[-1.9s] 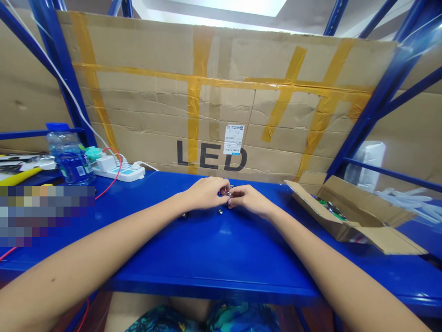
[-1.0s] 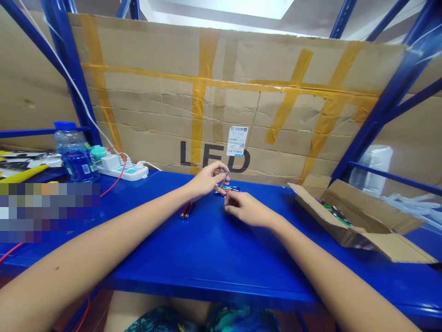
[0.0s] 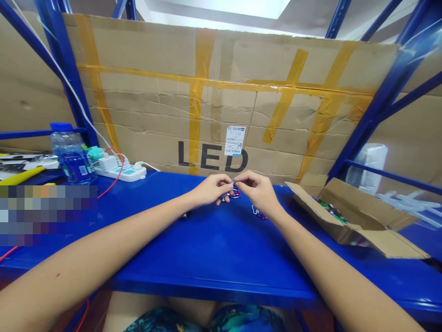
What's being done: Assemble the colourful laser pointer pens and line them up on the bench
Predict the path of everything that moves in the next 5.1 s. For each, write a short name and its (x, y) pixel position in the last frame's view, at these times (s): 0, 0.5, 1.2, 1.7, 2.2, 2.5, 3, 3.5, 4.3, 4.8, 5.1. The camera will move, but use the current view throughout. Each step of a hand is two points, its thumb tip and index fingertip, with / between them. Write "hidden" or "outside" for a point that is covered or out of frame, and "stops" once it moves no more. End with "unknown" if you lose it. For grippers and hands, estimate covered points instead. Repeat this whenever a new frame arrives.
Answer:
silver carabiner clip: (255, 209) (255, 209) (255, 209) (255, 209) (255, 209) (255, 209) (255, 209) (255, 209) (255, 209) (254, 210) (236, 209)
left hand: (235, 185)/(233, 189) (232, 191)/(232, 193) (231, 192)/(230, 192) (231, 190)/(231, 190) (229, 192)/(230, 193) (231, 184)/(230, 192) (233, 192)/(231, 194) (229, 190)/(230, 196) (231, 184)/(230, 188) stops
right hand: (236, 182)/(234, 183) (239, 189)/(234, 191) (235, 188)/(235, 191) (233, 186)/(237, 196) (232, 185)/(239, 197) (234, 184)/(241, 196) (233, 184)/(241, 196) (232, 188)/(238, 197) (236, 176)/(238, 190) (247, 208)/(254, 206) (240, 214)/(245, 213)

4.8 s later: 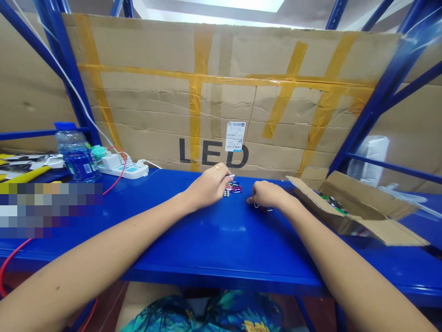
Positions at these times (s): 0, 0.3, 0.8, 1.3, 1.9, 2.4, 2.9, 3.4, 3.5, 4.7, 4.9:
silver carabiner clip: (256, 204) (238, 202) (236, 186) (232, 183) (232, 179) (235, 178) (234, 181) stops
left hand: (230, 177)/(231, 181) (230, 179)/(232, 182) (232, 190)/(233, 190) (228, 183)/(226, 186) (231, 182)/(231, 178) (230, 187)/(232, 184) (229, 187)/(229, 183) (225, 185)/(227, 184) (225, 184)/(227, 185) (230, 185)/(231, 183) (228, 182)/(228, 183)
right hand: (248, 202)/(255, 200) (242, 208)/(246, 207) (236, 191)/(235, 187) (232, 183)/(233, 192) (234, 181)/(231, 190) (236, 179)/(231, 179) (233, 181)/(233, 187) (231, 181)/(234, 186) (231, 183)/(237, 187) (235, 184)/(232, 190) (235, 184)/(232, 189)

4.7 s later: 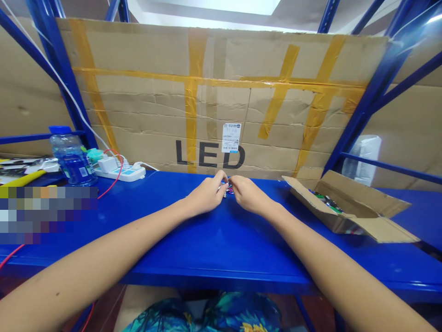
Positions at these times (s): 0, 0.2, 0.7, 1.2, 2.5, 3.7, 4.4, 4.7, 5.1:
silver laser pointer pen: (224, 184) (224, 183) (224, 179) (222, 174) (231, 183) stops
left hand: (227, 186)/(228, 184) (225, 184)/(225, 184) (222, 178)/(224, 181) (218, 176)/(218, 172) (201, 152)/(218, 167) stops
right hand: (232, 185)/(229, 191) (232, 185)/(229, 190) (236, 179)/(230, 183) (237, 179)/(233, 177) (234, 184)/(232, 190) (233, 182)/(228, 187) stops

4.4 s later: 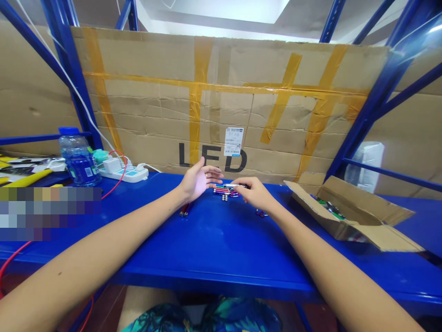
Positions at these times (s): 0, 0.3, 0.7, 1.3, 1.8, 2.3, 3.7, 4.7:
silver laser pointer pen: (233, 185) (233, 185) (234, 185) (235, 184) (234, 184) (234, 183) (223, 181) (222, 183)
left hand: (205, 156)/(221, 172) (205, 156)/(222, 172) (205, 155)/(221, 172) (205, 156)/(221, 172) (205, 156)/(223, 172) (221, 168)/(227, 179) (219, 180)/(218, 183) (210, 178)/(211, 179)
right hand: (235, 187)/(228, 190) (235, 187)/(228, 190) (234, 187)/(230, 191) (235, 185)/(232, 190) (235, 186)/(230, 189) (233, 184)/(230, 189) (233, 182)/(227, 185) (233, 178)/(226, 177)

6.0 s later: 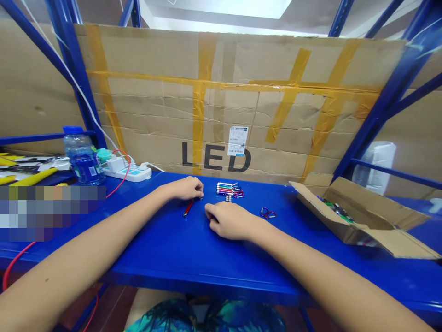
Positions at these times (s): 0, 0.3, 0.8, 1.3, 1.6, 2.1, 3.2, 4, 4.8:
blue-purple laser pointer pen: hidden hidden hidden (247, 202) (247, 205) (239, 196) (236, 202) stops
left hand: (202, 196)/(199, 198) (200, 195)/(198, 198) (221, 196)/(223, 198) (224, 204)/(228, 203) (224, 203)/(227, 203) unknown
right hand: (213, 221)/(210, 220) (221, 225)/(218, 225) (243, 206)/(243, 208) (247, 207)/(244, 202) (246, 208)/(243, 202) (239, 203)/(236, 200) (231, 214)/(230, 215) (237, 215)/(229, 213) (238, 212)/(229, 211)

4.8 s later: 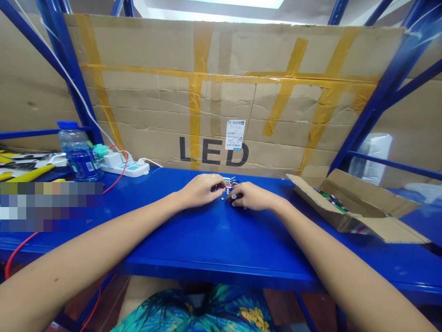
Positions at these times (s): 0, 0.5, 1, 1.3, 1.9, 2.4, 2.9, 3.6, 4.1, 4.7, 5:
blue-purple laser pointer pen: (233, 196) (234, 194) (234, 195) (234, 194) (231, 191) (217, 174) (206, 165) (215, 174) (222, 179) stops
small metal end cap: hidden hidden hidden hidden hidden hidden (197, 191) (233, 170) (228, 175) (227, 181) (226, 180)
left hand: (223, 190)/(224, 191) (227, 195)/(232, 195) (220, 198)/(221, 201) (229, 191)/(234, 191) (229, 194)/(232, 193) (217, 168)/(216, 167) (207, 160)/(206, 158) (218, 176)/(220, 173) (227, 182)/(226, 179) stops
right hand: (235, 205)/(226, 203) (231, 205)/(229, 206) (233, 205)/(226, 204) (230, 205)/(229, 206) (228, 206)/(229, 206) (250, 186)/(247, 188) (215, 192)/(209, 191) (235, 171)/(232, 173) (230, 176)/(229, 179) (224, 180)/(231, 186) (224, 179)/(230, 182)

